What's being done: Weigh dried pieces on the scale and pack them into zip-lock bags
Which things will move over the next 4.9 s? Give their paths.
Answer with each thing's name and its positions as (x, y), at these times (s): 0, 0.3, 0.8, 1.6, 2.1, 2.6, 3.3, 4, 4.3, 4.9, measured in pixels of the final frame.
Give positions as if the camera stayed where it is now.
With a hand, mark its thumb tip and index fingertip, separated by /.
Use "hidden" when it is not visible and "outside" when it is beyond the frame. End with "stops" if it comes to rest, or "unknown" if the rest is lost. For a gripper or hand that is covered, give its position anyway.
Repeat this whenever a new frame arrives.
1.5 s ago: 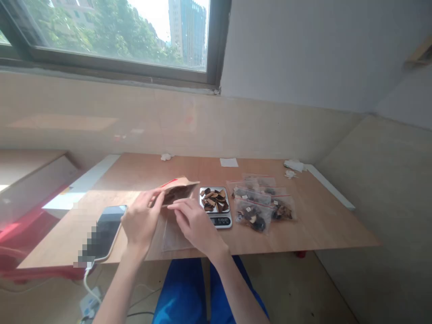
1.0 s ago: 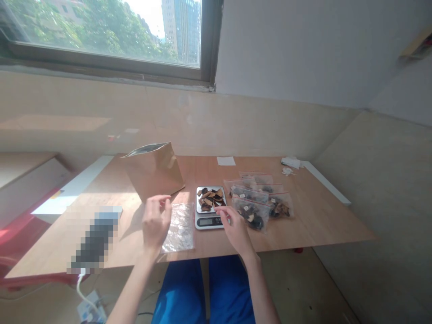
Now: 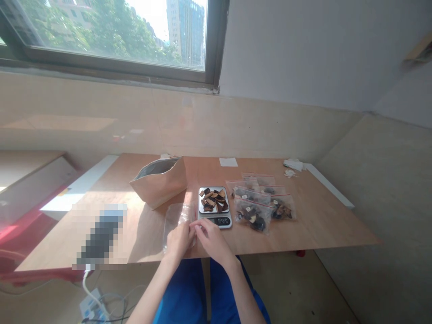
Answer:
clear zip-lock bag: (178, 221) (183, 217) (194, 208) (193, 208) (194, 210) (194, 208) (189, 209) (185, 209) (184, 209) (192, 209)
handful of dried brown pieces: (218, 203) (218, 203) (218, 203) (219, 201) (219, 203) (221, 190) (203, 200) (185, 210) (184, 212) hidden
handful of dried brown pieces: (209, 199) (209, 199) (209, 199) (209, 199) (209, 199) (209, 199) (209, 199) (207, 196) (207, 195) (200, 181)
left hand: (192, 227)/(191, 230) (188, 224)/(183, 236) (176, 209)/(176, 220) (180, 206)/(187, 200) (182, 207)/(185, 196) (186, 208)/(186, 198) unknown
right hand: (198, 226)/(189, 228) (197, 219)/(198, 218) (217, 202)/(214, 206) (220, 207)/(216, 200) (225, 207)/(217, 205) (217, 193)/(214, 194) (209, 188)/(204, 183) (206, 198)/(204, 195) (208, 195)/(205, 194) (195, 178)/(191, 181)

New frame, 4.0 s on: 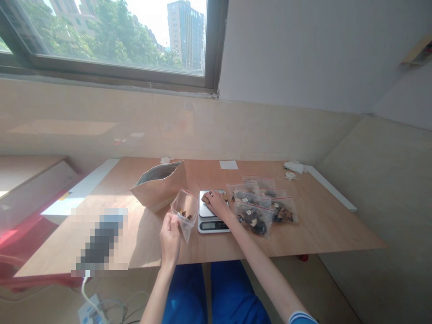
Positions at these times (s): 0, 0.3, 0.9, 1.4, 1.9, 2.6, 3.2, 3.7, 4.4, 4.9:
clear zip-lock bag: (185, 213) (185, 213) (193, 212) (190, 218) (188, 216) (191, 217) (194, 217) (193, 217) (194, 221) (194, 216)
handful of dried brown pieces: (207, 199) (207, 198) (200, 184) (194, 202) (188, 215) (191, 216) (192, 218) stops
left hand: (175, 215)/(178, 224) (175, 215)/(177, 225) (185, 212)/(186, 203) (183, 213)/(188, 214) (176, 217)/(180, 226) (179, 219)/(184, 224) stops
right hand: (207, 202)/(205, 198) (208, 198)/(206, 197) (195, 181)/(192, 184) (190, 202)/(190, 206) (204, 197)/(199, 197) (197, 205)/(195, 204) (222, 198)/(218, 196) (224, 198)/(217, 199) (195, 204)/(191, 201) (198, 228)/(204, 207)

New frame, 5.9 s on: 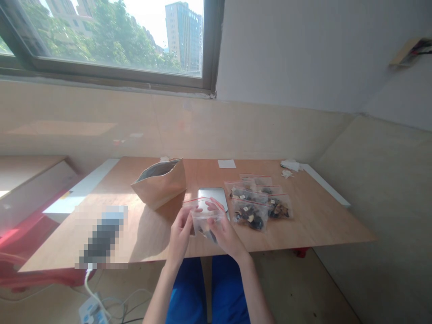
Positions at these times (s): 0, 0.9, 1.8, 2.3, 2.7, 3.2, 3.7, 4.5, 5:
clear zip-lock bag: (202, 217) (202, 224) (207, 225) (200, 226) stops
left hand: (195, 213)/(197, 208) (178, 209)/(182, 212) (180, 211)/(184, 212) (174, 210)/(176, 214) (189, 213)/(188, 212) (183, 214)/(184, 212) (183, 213)/(186, 212) (186, 215)/(184, 213) (192, 219)/(193, 218)
right hand: (209, 218)/(209, 197) (228, 207)/(215, 214) (237, 205)/(231, 209) (227, 207)/(224, 210) (226, 206)/(225, 210) (225, 208)/(223, 210) (221, 209)/(219, 210) (219, 211)/(215, 212) (215, 215)/(213, 213)

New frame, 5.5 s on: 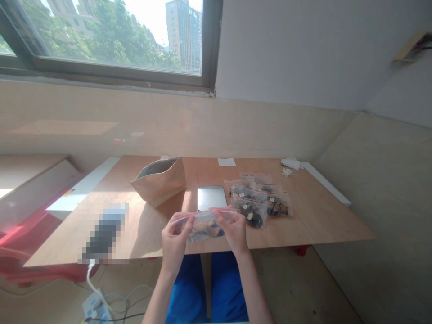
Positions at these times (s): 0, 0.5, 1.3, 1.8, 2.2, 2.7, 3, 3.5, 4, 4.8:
clear zip-lock bag: (203, 226) (204, 227) (202, 226) (201, 226) (200, 227) (200, 228) (200, 229) (202, 231) (202, 229) (254, 217)
handful of dried brown pieces: (205, 231) (204, 233) (203, 234) (202, 234) (201, 234) (200, 236) (201, 236) (202, 237) (201, 236) (257, 224)
left hand: (193, 217)/(194, 217) (195, 221)/(197, 221) (201, 221)/(202, 221) (199, 220)/(200, 219) (196, 221)/(196, 221) (198, 222)/(197, 221) (199, 222)/(197, 220) (197, 224)/(196, 221) (176, 211)/(193, 217) (188, 216)/(192, 226)
right hand: (214, 210)/(211, 209) (209, 217)/(205, 217) (205, 220)/(203, 220) (205, 217)/(203, 219) (204, 219)/(203, 219) (202, 219)/(201, 220) (202, 219)/(200, 220) (206, 219)/(204, 224) (229, 206)/(213, 219) (276, 196)/(268, 208)

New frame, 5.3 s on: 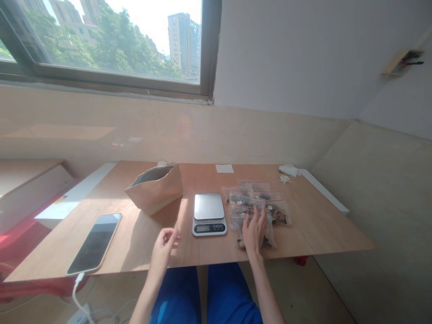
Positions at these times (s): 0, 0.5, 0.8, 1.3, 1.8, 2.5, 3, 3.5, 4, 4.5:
brown kraft paper pouch: (156, 189) (155, 189) (167, 181) (179, 180) (179, 184) (178, 186) (178, 187) (181, 185) (181, 184) (182, 179)
handful of dried brown pieces: (255, 241) hidden hidden hidden hidden (252, 232) stops
left hand: (179, 229)/(176, 233) (148, 206)/(131, 198) (157, 199)/(152, 194) (168, 194)/(167, 189) (164, 206)/(155, 202) unknown
right hand: (249, 214)/(254, 205) (245, 210)/(246, 202) (244, 210)/(246, 202) (244, 211)/(245, 203) (245, 211)/(246, 203) (202, 183)/(192, 178) (181, 187)/(184, 193) (184, 179)/(181, 170) (182, 166)/(182, 167) (185, 159)/(182, 163)

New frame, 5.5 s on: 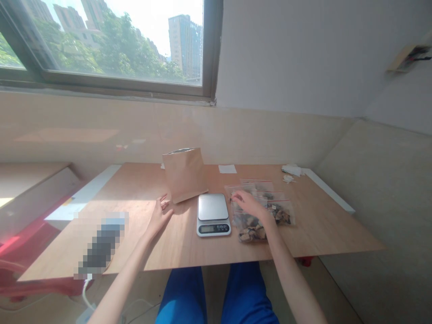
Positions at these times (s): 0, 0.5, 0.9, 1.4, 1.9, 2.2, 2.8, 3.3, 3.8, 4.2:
clear zip-lock bag: (255, 229) (256, 228) (258, 233) (249, 222) (181, 220) (179, 224) (197, 220) (187, 215) (191, 210) (192, 209)
handful of dried brown pieces: (253, 233) (255, 234) (257, 239) (248, 229) (231, 227) (220, 225) (195, 222) (181, 217) hidden hidden
left hand: (173, 208)/(167, 195) (175, 205)/(167, 197) (171, 225)/(172, 221) (208, 245)/(214, 244) (189, 224)/(194, 219) (182, 221)/(189, 224) (179, 222)/(177, 236) (178, 211)/(189, 203) (180, 205)/(191, 202) (181, 205)/(190, 202)
right hand: (235, 198)/(231, 201) (253, 223)/(252, 218) (255, 219)/(254, 218) (256, 215)/(256, 220) (192, 218)/(189, 227) (184, 226)/(186, 225) (216, 205)/(218, 210) (203, 205)/(205, 207) (191, 208)/(184, 212) (187, 204)/(183, 206)

